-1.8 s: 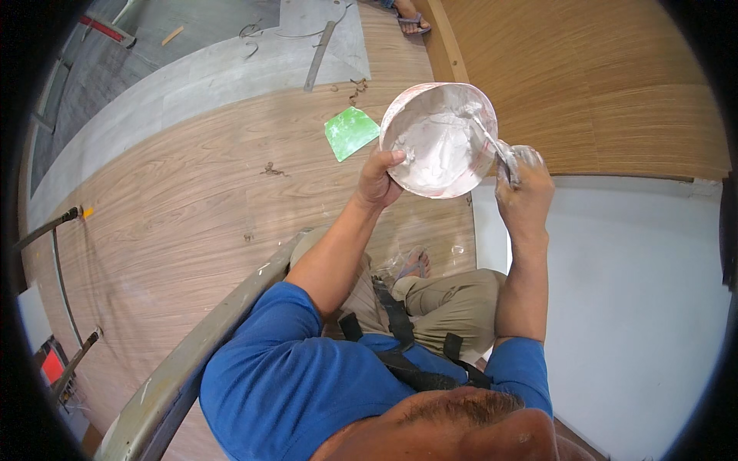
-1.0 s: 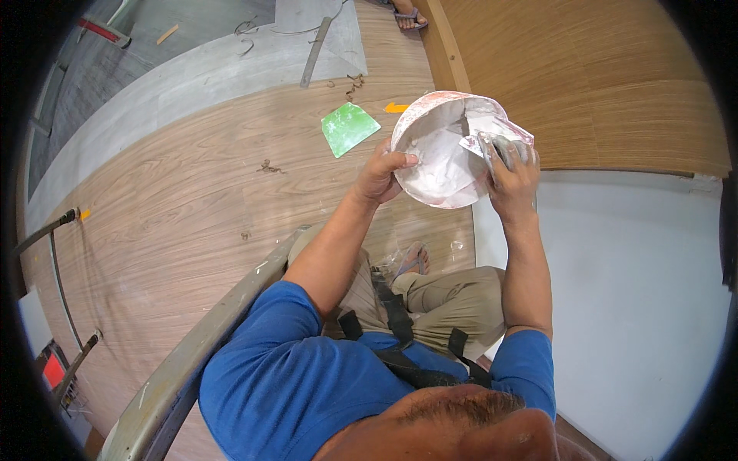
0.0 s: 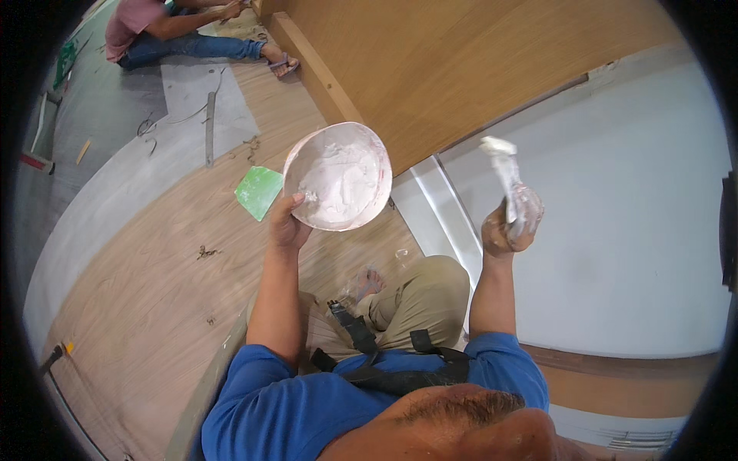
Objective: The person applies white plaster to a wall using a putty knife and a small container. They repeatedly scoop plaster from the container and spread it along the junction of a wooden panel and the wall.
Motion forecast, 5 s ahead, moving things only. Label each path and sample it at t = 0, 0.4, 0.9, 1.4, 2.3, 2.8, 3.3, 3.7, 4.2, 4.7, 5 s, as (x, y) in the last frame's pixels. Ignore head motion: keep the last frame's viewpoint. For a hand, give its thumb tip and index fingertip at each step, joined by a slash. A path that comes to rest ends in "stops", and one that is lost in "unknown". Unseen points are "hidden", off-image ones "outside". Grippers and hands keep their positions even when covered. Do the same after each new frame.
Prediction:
plaster-covered putty knife: (505, 171) (563, 136) (572, 117) (571, 118) (586, 113) (632, 121) (603, 109) (602, 107) (604, 139) (591, 118) (588, 116)
right hand: (505, 197)/(512, 189) (563, 149)/(564, 154) (577, 128)/(575, 130) (578, 131)/(577, 142) (593, 127)/(596, 118) (630, 130)/(631, 137) (611, 121)/(613, 123) (609, 117)/(616, 130) (616, 146)/(623, 144) (599, 129)/(600, 122) (592, 128)/(595, 126)

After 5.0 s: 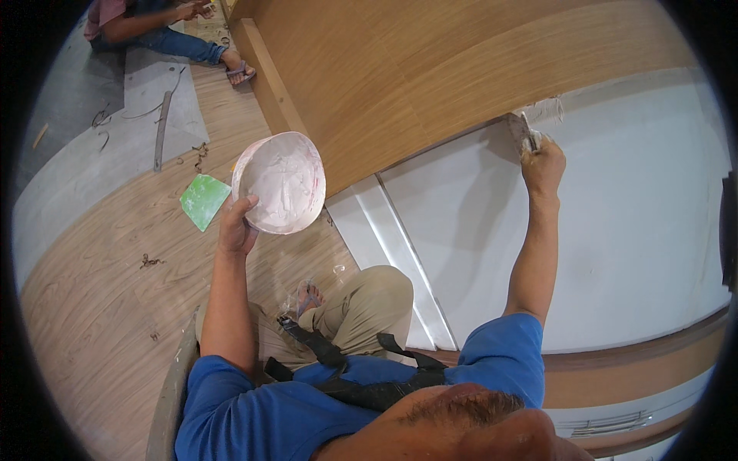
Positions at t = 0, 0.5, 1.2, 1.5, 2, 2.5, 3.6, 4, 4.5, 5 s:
round pink plaster container: (279, 182) (279, 184) (280, 183) (281, 183) (278, 177) (268, 159) (246, 173) (252, 169) (262, 128) (311, 134)
plaster-covered putty knife: (525, 131) (541, 124) (612, 112) (577, 164) (340, 189) (334, 210) (358, 177) (332, 173) (353, 166) (375, 162)
left hand: (252, 198)/(257, 174) (251, 199)/(258, 175) (252, 198)/(260, 174) (249, 198)/(258, 177) (232, 201)/(248, 169) (220, 189)/(235, 157) (204, 200)/(220, 169) (215, 203)/(221, 167) (231, 153)/(228, 111) (275, 150)/(285, 106)
right hand: (527, 142)/(530, 140) (543, 135)/(547, 135) (614, 118)/(616, 126) (579, 173)/(578, 184) (354, 185)/(353, 182) (342, 200)/(343, 197) (368, 182)/(367, 172) (343, 178)/(342, 176) (364, 170)/(360, 166) (386, 168)/(383, 165)

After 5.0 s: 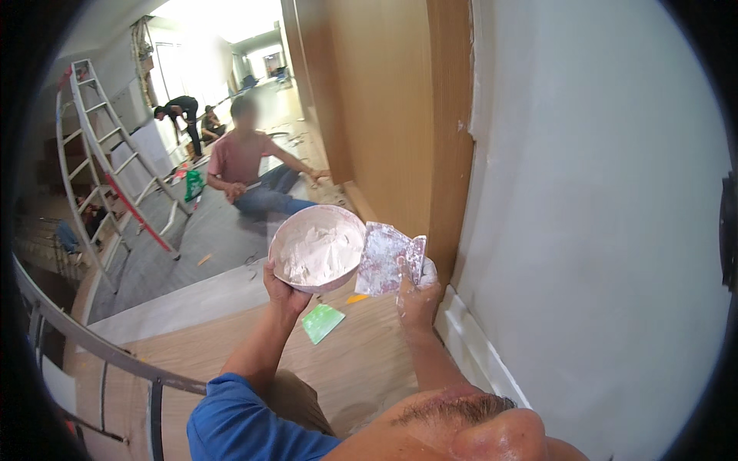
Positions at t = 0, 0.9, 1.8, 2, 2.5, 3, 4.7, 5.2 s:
round pink plaster container: (317, 248) (314, 262) (313, 258) (302, 254) (312, 263) (299, 250) (312, 273) (318, 278)
plaster-covered putty knife: (389, 259) (368, 279) (365, 278) (378, 279) (380, 270) (397, 262) (411, 255) (404, 261)
left hand: (274, 258)/(296, 233) (270, 272)/(299, 250) (267, 271)/(297, 249) (258, 269)/(288, 245) (271, 272)/(303, 250) (259, 265)/(291, 241) (264, 275)/(290, 261) (276, 276)/(299, 260)
right hand: (402, 262)/(405, 261) (373, 270)/(379, 270) (370, 270)/(376, 265) (382, 268)/(389, 263) (385, 265)/(391, 263) (401, 258)/(403, 254) (416, 259)/(421, 250) (407, 265)/(416, 258)

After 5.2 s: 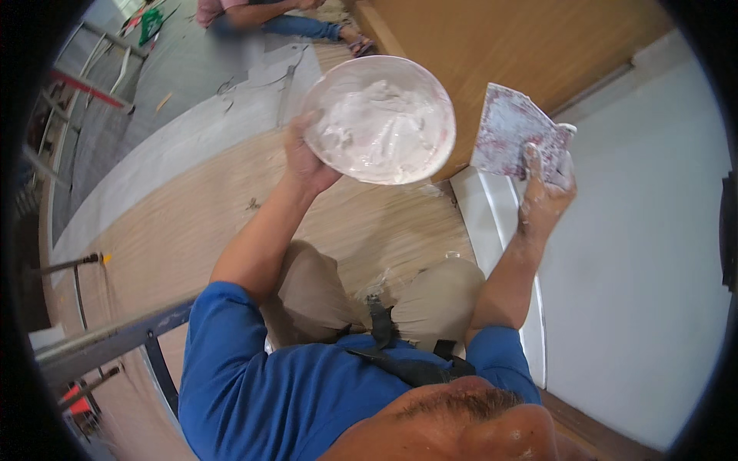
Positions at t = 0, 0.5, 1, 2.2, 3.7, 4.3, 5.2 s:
round pink plaster container: (378, 120) (389, 132) (399, 138) (403, 130) (398, 127) stops
plaster-covered putty knife: (519, 136) (452, 179) (431, 181) (612, 155) (638, 162) (633, 142) (655, 146)
left hand: (312, 113)/(341, 87) (338, 121)/(362, 107) (353, 127)/(376, 118) (337, 115)/(367, 93) (332, 119)/(367, 99) (330, 119)/(365, 98) (335, 119)/(373, 98)
right hand: (525, 145)/(534, 139) (464, 182)/(465, 172) (440, 171)/(449, 165) (610, 172)/(617, 182) (640, 173)/(642, 184) (638, 154)/(641, 157) (663, 155)/(668, 162)

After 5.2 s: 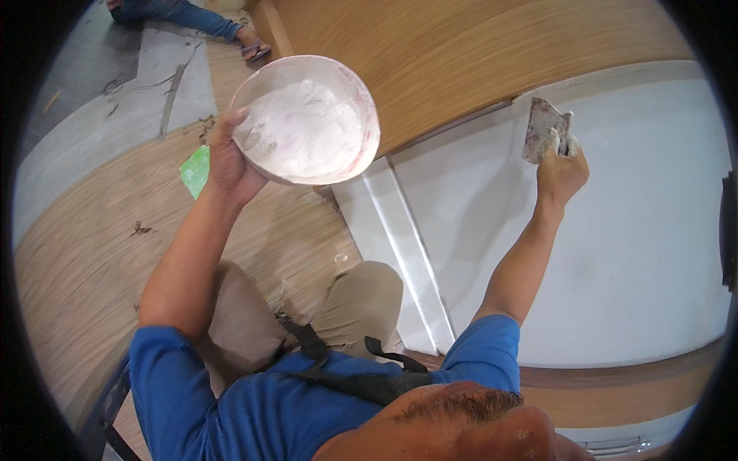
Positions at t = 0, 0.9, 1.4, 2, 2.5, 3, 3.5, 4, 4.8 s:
round pink plaster container: (306, 120) (315, 134) (308, 127) (299, 115) (294, 117) (308, 120) (307, 120) (306, 119) (293, 113)
plaster-covered putty knife: (547, 130) (326, 127) (306, 100) (319, 85) (333, 101) (485, 140) (496, 126) (491, 126) (503, 155)
left hand: (245, 108)/(280, 92) (268, 115)/(292, 106) (261, 115)/(289, 105) (260, 117)/(283, 101) (248, 111)/(276, 95) (249, 106)/(278, 92) unknown
right hand: (556, 136)/(560, 141) (354, 137)/(348, 115) (325, 122)/(328, 108) (325, 105)/(334, 98) (353, 144)/(352, 120) (486, 163)/(490, 167) (502, 132)/(497, 141) (495, 134)/(492, 151) (507, 161)/(510, 163)

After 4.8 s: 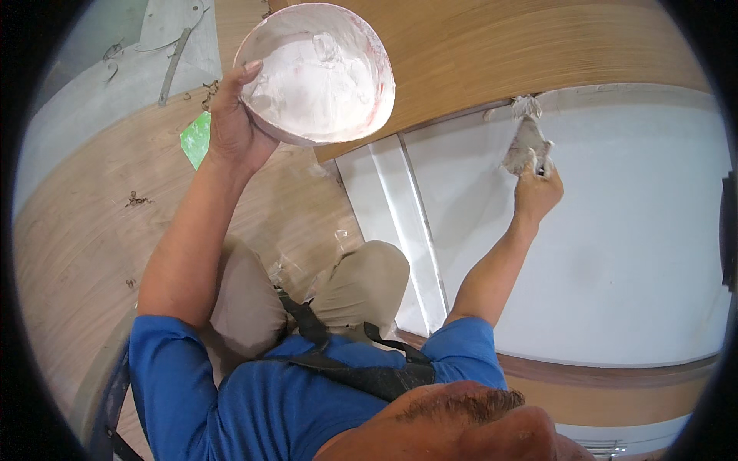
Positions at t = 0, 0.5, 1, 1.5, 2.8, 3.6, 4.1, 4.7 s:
plaster-covered putty knife: (527, 148) (511, 119) (582, 125) (499, 139) (515, 156) (483, 140) (554, 111) (499, 130)
right hand: (530, 154)/(532, 156) (510, 130)/(516, 133) (574, 129)/(577, 138) (506, 146)/(511, 149) (519, 160)/(525, 163) (490, 147)/(494, 150) (554, 116)/(561, 124) (504, 135)/(506, 138)

